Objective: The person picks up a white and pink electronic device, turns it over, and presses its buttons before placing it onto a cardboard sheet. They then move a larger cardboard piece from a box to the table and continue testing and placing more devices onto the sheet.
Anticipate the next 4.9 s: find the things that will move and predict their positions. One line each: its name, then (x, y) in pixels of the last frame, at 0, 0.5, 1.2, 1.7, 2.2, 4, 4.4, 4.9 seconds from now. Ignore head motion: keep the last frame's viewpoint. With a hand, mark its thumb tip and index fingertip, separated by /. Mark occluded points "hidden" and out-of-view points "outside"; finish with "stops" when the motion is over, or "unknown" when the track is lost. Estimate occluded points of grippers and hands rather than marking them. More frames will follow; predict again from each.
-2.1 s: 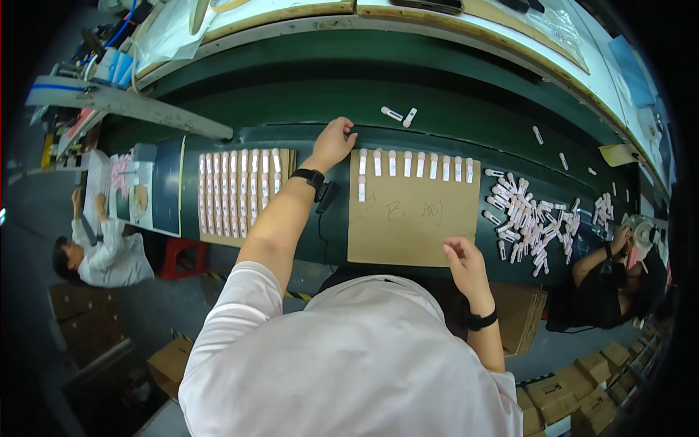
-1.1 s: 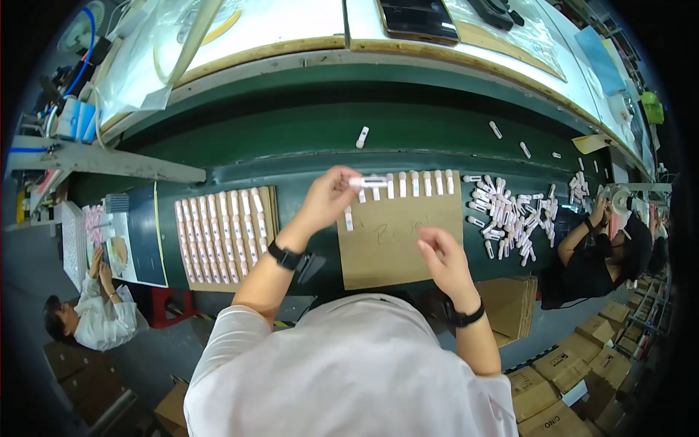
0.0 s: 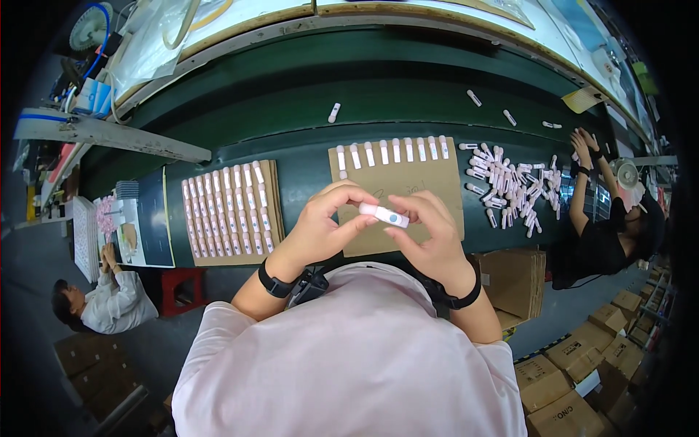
white and pink device: (383, 214) (362, 185) (361, 179) stops
white and pink device: (334, 113) (334, 113) (310, 119) (352, 146) (376, 207) (375, 177) stops
white and pink device: (474, 97) (474, 97) (474, 97) (474, 97) (474, 97) (474, 97) (474, 97) (395, 85)
left hand: (372, 223)/(371, 202) (319, 166)/(321, 162) (311, 129)/(303, 126) (347, 155)/(345, 147) (368, 218)/(373, 201) (317, 169)/(316, 167) (335, 116)/(336, 112) (372, 93)/(376, 87)
right hand: (394, 225)/(397, 211) (364, 195)/(373, 194) (378, 200)/(386, 192) (386, 196)/(390, 177) (388, 218)/(389, 203) (374, 190)/(383, 191) (386, 186)/(393, 182) (436, 232)/(438, 229)

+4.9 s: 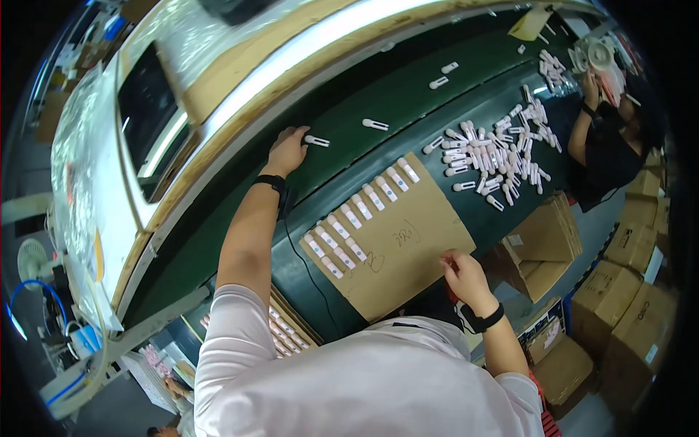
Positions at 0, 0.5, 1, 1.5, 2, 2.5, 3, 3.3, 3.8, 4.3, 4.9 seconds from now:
white and pink device: (317, 141) (317, 181) (363, 342) (383, 379) (379, 354) (368, 239) stops
white and pink device: (376, 125) (376, 125) (376, 125) (376, 125) (376, 125) (376, 125) (376, 125) (309, 174) (330, 241) (376, 341) (386, 350)
left hand: (306, 145)/(305, 136) (306, 183)/(305, 178) (354, 316)/(349, 301) (373, 343)/(367, 333) (367, 325)/(362, 312) (299, 261)/(295, 252) (288, 192)/(285, 185) (300, 172)/(298, 162) (317, 231)/(316, 219) (358, 300)/(358, 283) (373, 310)/(369, 296)
right hand: (442, 265)/(443, 259) (416, 251)/(413, 241) (383, 315)/(378, 304) (392, 343)/(388, 332) (389, 323)/(392, 315) (373, 241)/(380, 236) (375, 243)/(383, 233) (409, 261)/(411, 251) (376, 259)/(376, 241) (375, 300)/(375, 291) (392, 307)/(389, 300)

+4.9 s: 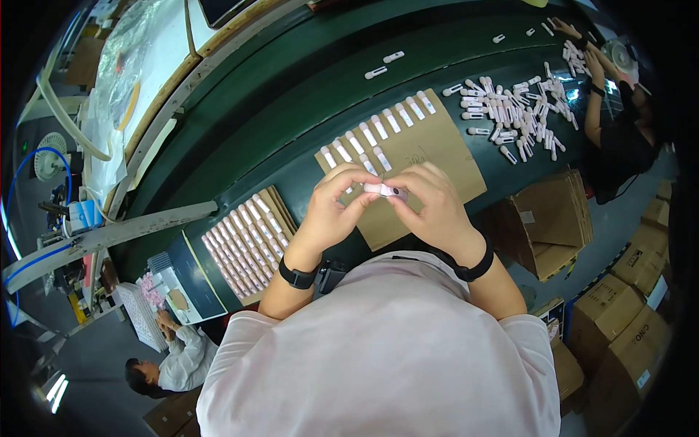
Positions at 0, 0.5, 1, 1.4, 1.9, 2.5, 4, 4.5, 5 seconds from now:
white and pink device: (384, 190) (391, 155) stops
white and pink device: (376, 72) (376, 72) (376, 72) (376, 72) (339, 67) (380, 142) (405, 141) stops
white and pink device: (393, 57) (393, 57) (393, 57) (393, 57) (393, 57) (393, 57) (393, 57) (308, 94) (306, 105)
left hand: (378, 196)/(375, 180) (336, 175)/(335, 167) (305, 136)/(305, 133) (334, 102)/(333, 98) (330, 114)/(329, 109) (371, 188)/(373, 169) (306, 147)/(306, 144) (305, 116)/(302, 113) (304, 124)/(301, 121)
right hand: (396, 198)/(394, 186) (396, 168)/(400, 161) (395, 159)/(401, 154) (418, 171)/(424, 164) (416, 175)/(417, 165) (386, 190)/(387, 170) (408, 156)/(414, 152) (414, 155)/(419, 147) (419, 170)/(418, 156)

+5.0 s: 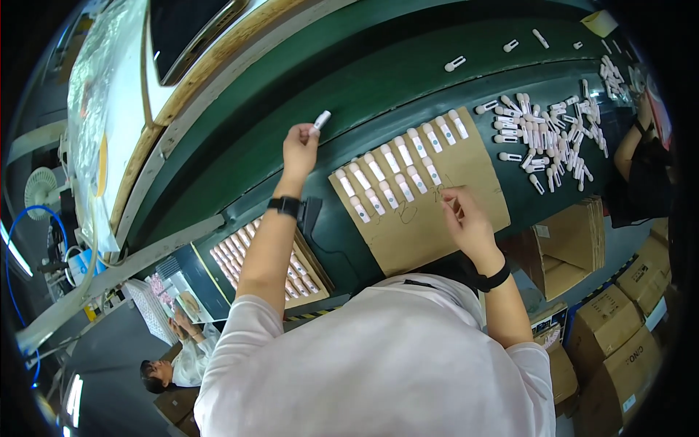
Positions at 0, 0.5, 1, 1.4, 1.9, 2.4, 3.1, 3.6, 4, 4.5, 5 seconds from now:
white and pink device: (320, 122) (401, 288) (422, 357) (421, 371) (416, 362) (433, 236) (445, 163) stops
white and pink device: (454, 63) (454, 63) (454, 63) (454, 63) (454, 63) (454, 63) (454, 63) (380, 91) (399, 111) (427, 295) (406, 378)
left hand: (317, 133)/(313, 129) (385, 255)/(387, 245) (408, 298)/(410, 285) (404, 304)/(410, 295) (404, 298)/(401, 286) (390, 241)/(388, 229) (344, 140)/(343, 135) (366, 105)/(360, 101) (379, 119)/(374, 114) (403, 240)/(404, 222) (403, 293)/(403, 281)
right hand: (445, 207)/(446, 193) (408, 260)/(403, 239) (428, 301)/(428, 294) (431, 309)/(429, 304) (428, 307)/(430, 297) (437, 228)/(441, 218) (443, 170)/(451, 165) (463, 194)/(468, 182) (453, 200)/(458, 181) (426, 246)/(427, 232) (422, 300)/(427, 288)

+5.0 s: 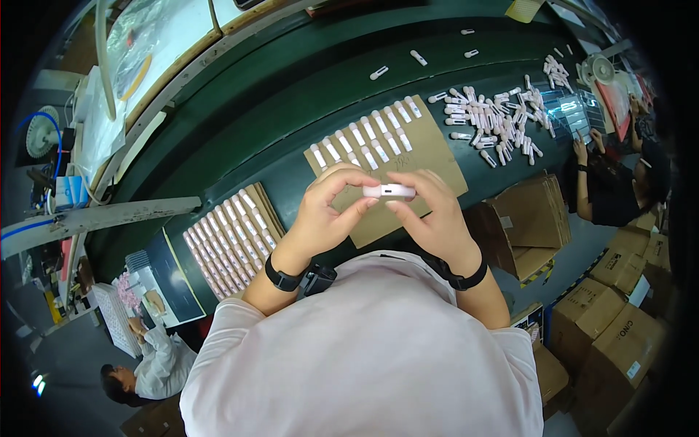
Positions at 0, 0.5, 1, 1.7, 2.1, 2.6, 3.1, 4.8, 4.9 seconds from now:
white and pink device: (389, 191) (404, 182) (416, 136) stops
white and pink device: (379, 73) (379, 73) (379, 73) (350, 77) (347, 87) (403, 107) (402, 129) (425, 130) (425, 130)
left hand: (374, 199)/(373, 183) (388, 191)/(387, 176) (347, 165)/(342, 158) (340, 102)/(332, 98) (338, 103)/(332, 100) (384, 141)/(380, 128) (386, 154)/(382, 138) (325, 107)/(321, 102) (323, 105)/(319, 99)
right hand: (393, 204)/(394, 185) (411, 192)/(410, 181) (414, 142)/(420, 139) (427, 145)/(428, 136) (425, 151)/(425, 140) (398, 142)/(397, 121) (398, 155)/(399, 138) (412, 87)/(412, 78) (408, 84)/(407, 74)

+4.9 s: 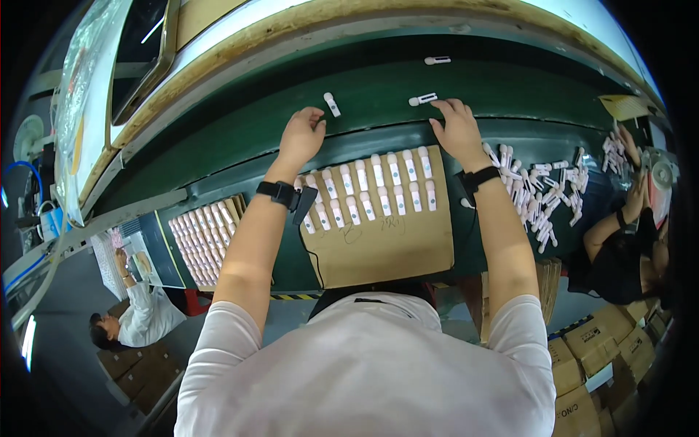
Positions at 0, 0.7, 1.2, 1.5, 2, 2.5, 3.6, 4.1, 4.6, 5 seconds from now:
white and pink device: (332, 105) (336, 115) (321, 300) (286, 365) (268, 378) (308, 280) (288, 271) stops
white and pink device: (423, 99) (447, 135) (398, 241) (383, 283) (357, 312) (339, 258) (316, 279) (315, 299) (310, 294) (337, 249)
left hand: (324, 123)/(322, 113) (323, 125)/(324, 116) (351, 244)/(349, 231) (333, 276)/(331, 265) (317, 293)/(314, 278) (298, 251)/(297, 242) (310, 282)/(311, 272) (309, 294)/(306, 282) (306, 289)/(304, 277) (293, 236)/(292, 226)
right hand: (437, 120)/(440, 108) (439, 148)/(440, 139) (373, 242)/(368, 226) (356, 278)/(351, 260) (342, 296)/(338, 286) (334, 262)/(344, 256) (318, 276)/(321, 261) (318, 299)/(317, 290) (318, 299)/(318, 287) (338, 257)/(347, 251)

